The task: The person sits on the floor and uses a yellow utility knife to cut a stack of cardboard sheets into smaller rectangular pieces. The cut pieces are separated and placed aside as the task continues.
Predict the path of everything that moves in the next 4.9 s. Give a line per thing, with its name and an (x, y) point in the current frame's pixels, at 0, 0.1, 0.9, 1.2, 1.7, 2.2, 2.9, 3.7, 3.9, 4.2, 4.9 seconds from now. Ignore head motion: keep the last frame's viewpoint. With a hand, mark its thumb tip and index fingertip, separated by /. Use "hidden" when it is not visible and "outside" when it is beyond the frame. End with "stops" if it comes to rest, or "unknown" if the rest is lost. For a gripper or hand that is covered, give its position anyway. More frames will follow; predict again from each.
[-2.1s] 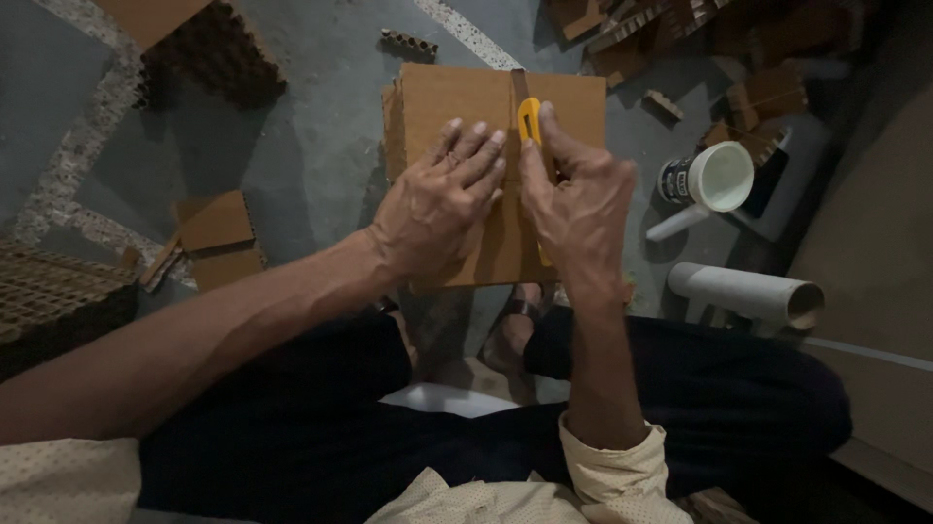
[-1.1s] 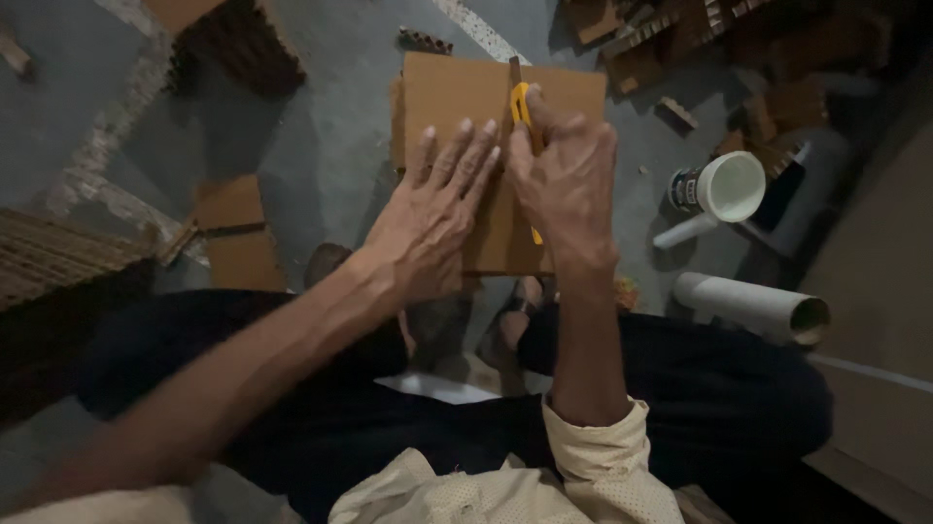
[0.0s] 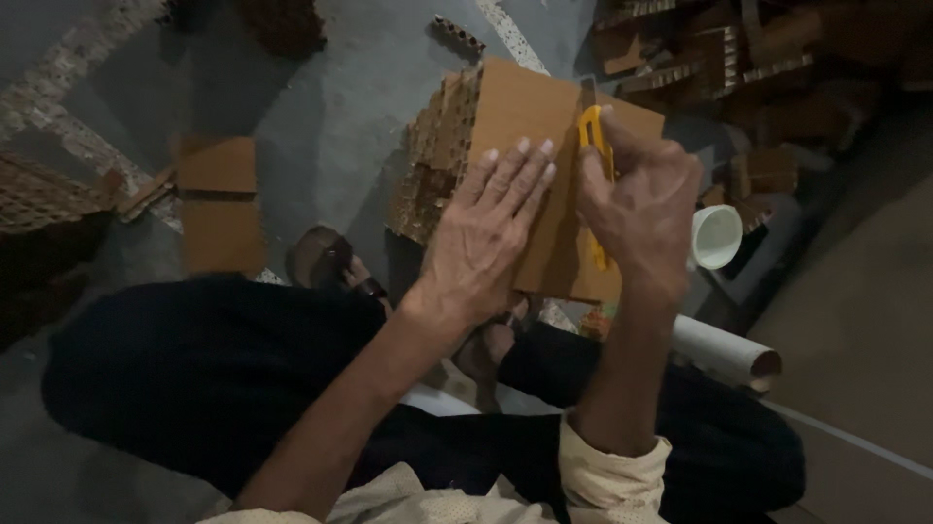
yellow utility knife: (595, 154) (594, 154) (582, 266) (585, 281) (596, 291) (587, 285) (631, 226) (665, 240) stops
rectangular honeycomb cardboard piece: (563, 137) (561, 136) (572, 142) (580, 151) (581, 144) stops
left hand: (509, 272)/(547, 161) (505, 271)/(547, 161) (521, 263)/(548, 168) (546, 285)/(559, 170) (541, 291)/(562, 166) (557, 284)/(560, 168) (538, 307)/(566, 178) (541, 318)/(560, 172) stops
right hand: (590, 152)/(603, 119) (580, 145)/(597, 110) (576, 282)/(588, 234) (577, 295)/(594, 246) (586, 300)/(615, 252) (577, 296)/(604, 248) (621, 242)/(657, 187) (621, 234)/(650, 212) (621, 236)/(648, 215) (619, 234)/(657, 210) (619, 234)/(645, 213)

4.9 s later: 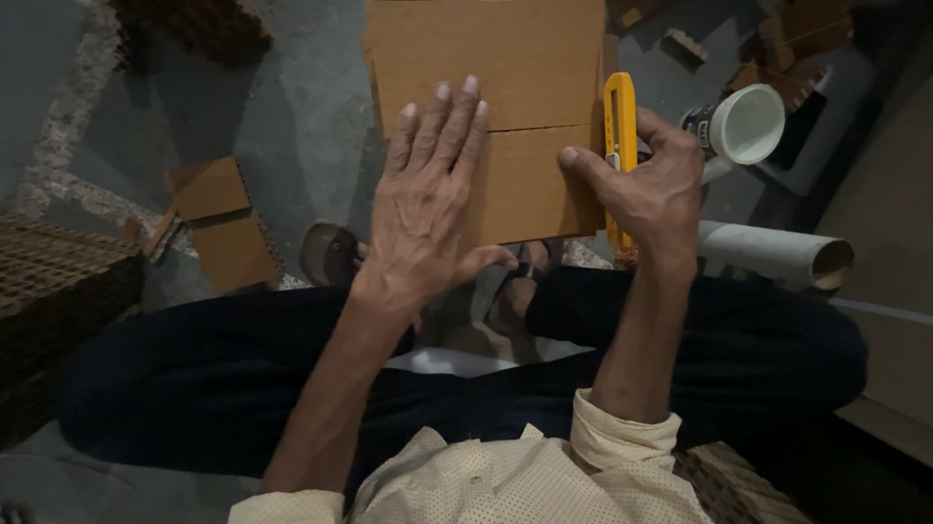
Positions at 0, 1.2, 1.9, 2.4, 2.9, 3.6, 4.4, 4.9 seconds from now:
yellow utility knife: (621, 146) (608, 139) (610, 137) (611, 136) (613, 131) (605, 125) (515, 75) (516, 62)
rectangular honeycomb cardboard piece: (494, 188) (491, 187) (486, 185) (488, 185) (495, 182) (490, 176) (496, 168) (496, 168)
left hand: (509, 265)/(478, 104) (472, 155)/(473, 128) (466, 158)/(468, 127) (476, 151)/(471, 122) (499, 242)/(468, 107) (519, 229)/(467, 109) (489, 222)/(464, 102) (492, 218)/(471, 103)
right hand: (568, 154)/(598, 124) (561, 154)/(588, 122) (557, 152)/(593, 141) (562, 153)/(594, 143) (564, 151)/(597, 131) (560, 149)/(594, 113) (512, 89)/(529, 22) (516, 80)/(514, 29)

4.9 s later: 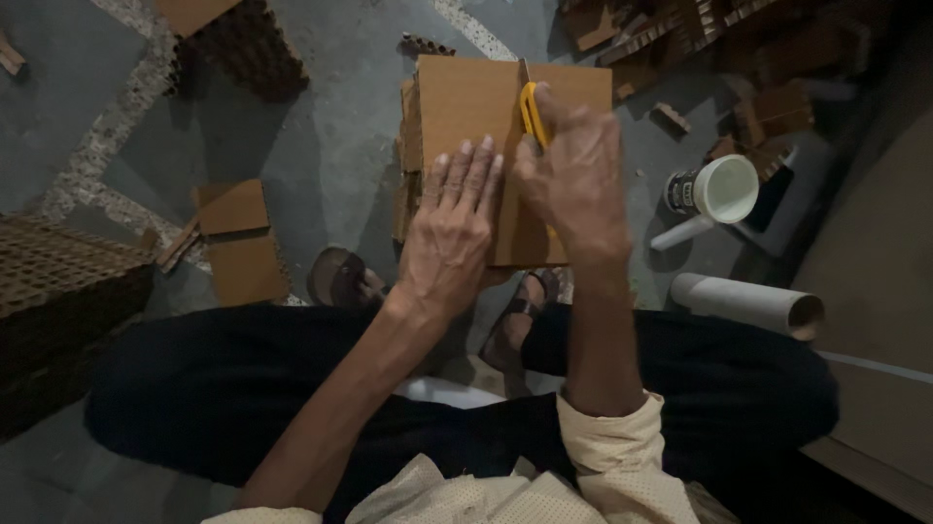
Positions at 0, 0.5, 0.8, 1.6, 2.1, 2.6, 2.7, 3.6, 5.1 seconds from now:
yellow utility knife: (536, 125) (539, 276) (541, 296) (531, 306) (522, 307) (522, 312) (526, 334) (551, 139) (553, 130)
left hand: (504, 261)/(494, 157) (518, 261)/(492, 156) (503, 258)/(494, 154) (494, 231)/(495, 153) (486, 227)/(491, 152) (501, 238)/(489, 152) (499, 244)/(486, 153) (484, 244)/(487, 155) (479, 220)/(492, 154)
right hand: (536, 141)/(536, 98) (532, 297)/(543, 241) (531, 316)/(547, 259) (518, 320)/(536, 274) (514, 315)/(532, 270) (509, 321)/(532, 277) (512, 348)/(533, 301) (546, 145)/(564, 94) (548, 142)/(559, 88)

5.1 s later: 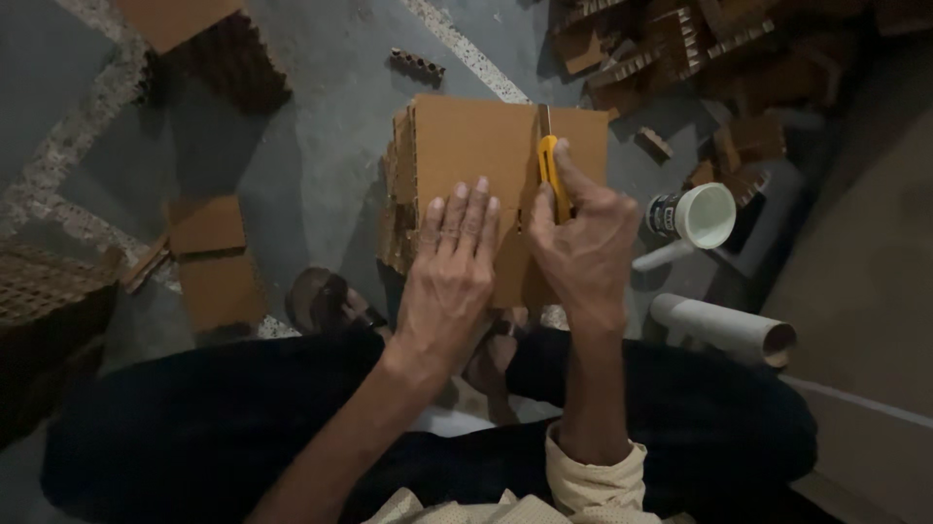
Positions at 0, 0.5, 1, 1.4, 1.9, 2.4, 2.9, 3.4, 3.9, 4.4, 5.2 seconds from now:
yellow utility knife: (554, 180) (557, 159) (561, 188) (558, 246) (559, 325) (562, 368) (596, 258) (553, 180) (557, 188) (549, 341) (610, 397)
left hand: (474, 262)/(490, 198) (503, 284)/(489, 199) (482, 262)/(492, 201) (487, 255)/(493, 199) (505, 262)/(496, 198) (528, 273)/(492, 196) (523, 287)/(490, 203) (526, 295)/(488, 205) (505, 280)/(490, 203) (533, 287)/(487, 197) (507, 317)/(483, 214)
right hand: (548, 192)/(561, 139) (553, 169)/(566, 118) (559, 198)/(570, 147) (558, 255)/(568, 206) (551, 339)/(565, 288) (551, 379)/(565, 332) (586, 267)/(615, 215) (552, 190)/(566, 141) (556, 203)/(563, 163) (545, 354)/(556, 309) (583, 362)/(606, 344)

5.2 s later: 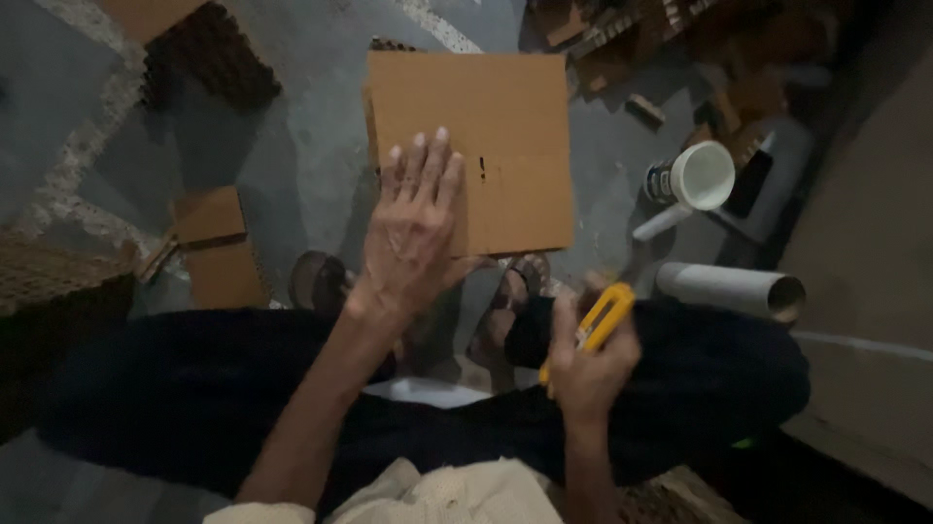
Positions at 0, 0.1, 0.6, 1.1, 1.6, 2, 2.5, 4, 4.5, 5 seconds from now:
yellow utility knife: (592, 329) (603, 300) (589, 258) (565, 275) (539, 317) (702, 250) (654, 101) (632, 194) (604, 244) (703, 204)
rectangular honeycomb cardboard piece: (477, 207) (478, 204) (479, 223) (452, 277) (460, 281) (421, 267) (15, 151) (185, 211) stops
rectangular honeycomb cardboard piece: (469, 105) (469, 105) (469, 105) (469, 105) (469, 105) (469, 105) (469, 105) (508, 184) (459, 214) (473, 263)
narrow cardboard strip: hidden hidden (487, 224) (463, 285) (490, 269) (653, 250) (579, 80) hidden hidden hidden
narrow cardboard strip: hidden hidden hidden hidden hidden hidden hidden (513, 186) (501, 180) (636, 197)
left hand: (486, 260)/(451, 152) (486, 259)/(453, 159) (496, 284)/(461, 197) (468, 275)/(428, 259) (486, 321)/(464, 275) (383, 302)/(374, 237) outside (469, 257)/(470, 107) (499, 214)/(471, 186) (486, 270)/(491, 230)
right hand: (563, 296)/(586, 277) (579, 271)/(596, 260) (569, 229)/(568, 241) (527, 259)/(531, 257) (486, 289)/(513, 258) (676, 203)/(665, 195) (612, 76)/(622, 10) (626, 171)/(600, 184) (522, 218)/(556, 182) (643, 166)/(683, 142)

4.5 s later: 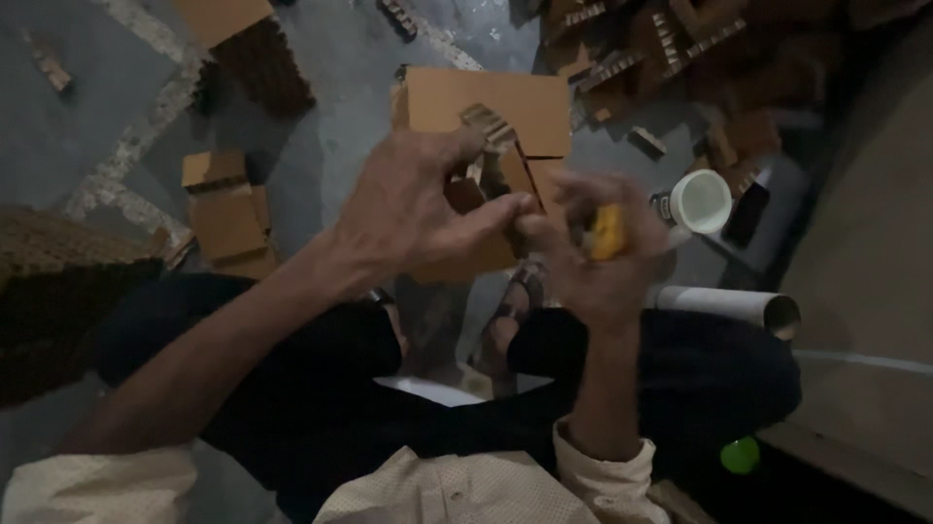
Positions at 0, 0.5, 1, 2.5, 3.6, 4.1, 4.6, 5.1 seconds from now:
yellow utility knife: (608, 233) (697, 205) (727, 40) (606, 286) (542, 258) (543, 258) (548, 255) (549, 252)
rectangular honeycomb cardboard piece: (478, 204) (489, 244) (141, 132) (163, 193) stops
rectangular honeycomb cardboard piece: (488, 196) (488, 196) (488, 196) (499, 231) (487, 216) stops
rectangular honeycomb cardboard piece: (488, 109) (488, 109) (488, 109) (488, 109) (480, 129) stops
narrow cardboard strip: (516, 175) (636, 200) hidden hidden hidden hidden hidden hidden
left hand: (514, 202)/(489, 182) (502, 248)/(507, 215) (116, 105)/(107, 104) (410, 255)/(386, 265) (470, 135)/(466, 90) (472, 136)/(469, 88) (487, 277)/(470, 149) (487, 275)/(471, 149)
right hand: (534, 208)/(565, 178) (642, 172)/(677, 150) (698, 36)/(694, 25) (607, 260)/(600, 242) (493, 267)/(545, 220) (496, 266)/(546, 220) (506, 262)/(552, 215) (513, 258)/(554, 211)

